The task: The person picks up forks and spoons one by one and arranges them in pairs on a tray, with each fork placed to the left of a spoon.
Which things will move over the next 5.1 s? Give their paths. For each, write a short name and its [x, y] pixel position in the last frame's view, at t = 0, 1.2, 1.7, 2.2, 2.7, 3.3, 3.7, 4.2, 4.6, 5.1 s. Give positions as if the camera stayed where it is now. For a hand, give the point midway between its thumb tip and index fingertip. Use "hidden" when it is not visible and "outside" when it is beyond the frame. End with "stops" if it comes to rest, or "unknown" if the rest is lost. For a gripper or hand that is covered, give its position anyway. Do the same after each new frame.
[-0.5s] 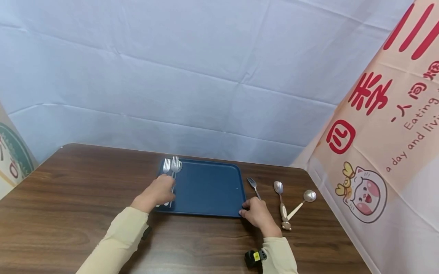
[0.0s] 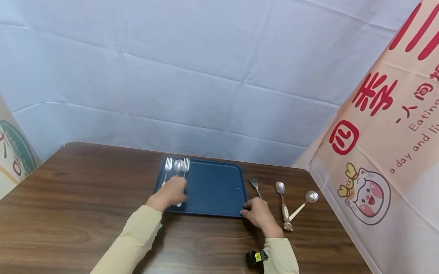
fork with light blue handle: [183, 182] [194, 183] stops
left hand: [188, 195] [202, 196] [203, 195] [203, 195] [203, 195] [197, 196] [190, 197] [184, 195] [177, 194] [168, 193]
right hand: [248, 209] [248, 209] [248, 209] [248, 209] [248, 209] [245, 208] [242, 207] [246, 206] [255, 207] [264, 206]

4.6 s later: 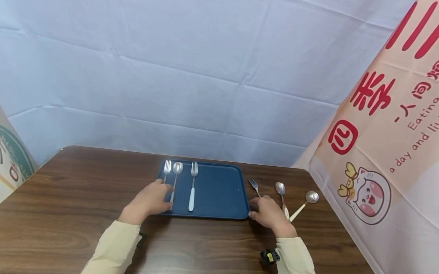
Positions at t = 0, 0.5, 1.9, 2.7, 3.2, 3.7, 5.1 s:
spoon with brown bear handle: [284, 207] [284, 207] [284, 206] [284, 207] [284, 206] [284, 206] [270, 199]
left hand: [177, 198] [167, 197] [158, 201] stops
right hand: [255, 208] [265, 208] [286, 214] [287, 216] [288, 216] [288, 216] [270, 207]

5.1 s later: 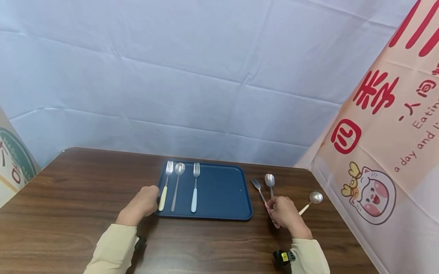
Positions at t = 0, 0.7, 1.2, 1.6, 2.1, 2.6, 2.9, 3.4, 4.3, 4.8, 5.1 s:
spoon with brown bear handle: [273, 199] [248, 197] [236, 195] [228, 194] [219, 192] [211, 190] [209, 190] stops
right hand: [273, 207] [249, 205] [237, 204] [231, 203] [221, 201] [212, 199] [209, 198] [209, 198] [207, 198] [211, 205] [212, 206]

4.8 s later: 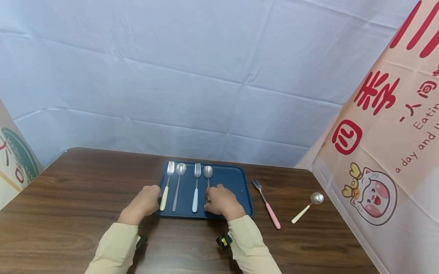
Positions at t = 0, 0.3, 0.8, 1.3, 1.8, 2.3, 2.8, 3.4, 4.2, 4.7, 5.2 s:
right hand: [212, 205] [213, 206] [225, 200] [239, 200] [251, 201] [260, 203] [267, 205] [275, 213] [274, 211] [276, 210] [277, 207]

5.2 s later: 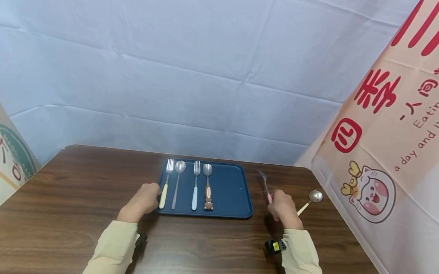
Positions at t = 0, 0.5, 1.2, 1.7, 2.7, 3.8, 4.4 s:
fork with pink handle: [268, 194] [266, 193] [254, 191] [243, 190] [231, 190] [228, 189] [226, 188]
right hand: [277, 205] [275, 207] [261, 203] [249, 201] [237, 200] [234, 203] [232, 201]

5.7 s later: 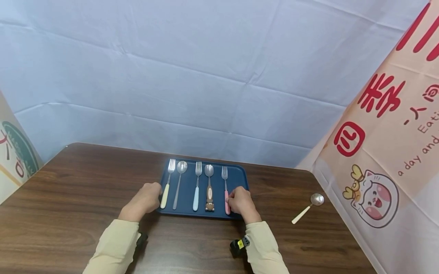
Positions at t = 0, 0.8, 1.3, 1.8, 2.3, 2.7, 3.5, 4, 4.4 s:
right hand: [232, 201] [230, 202] [228, 201] [235, 201] [250, 200] [261, 200] [280, 204] [297, 206] [301, 209]

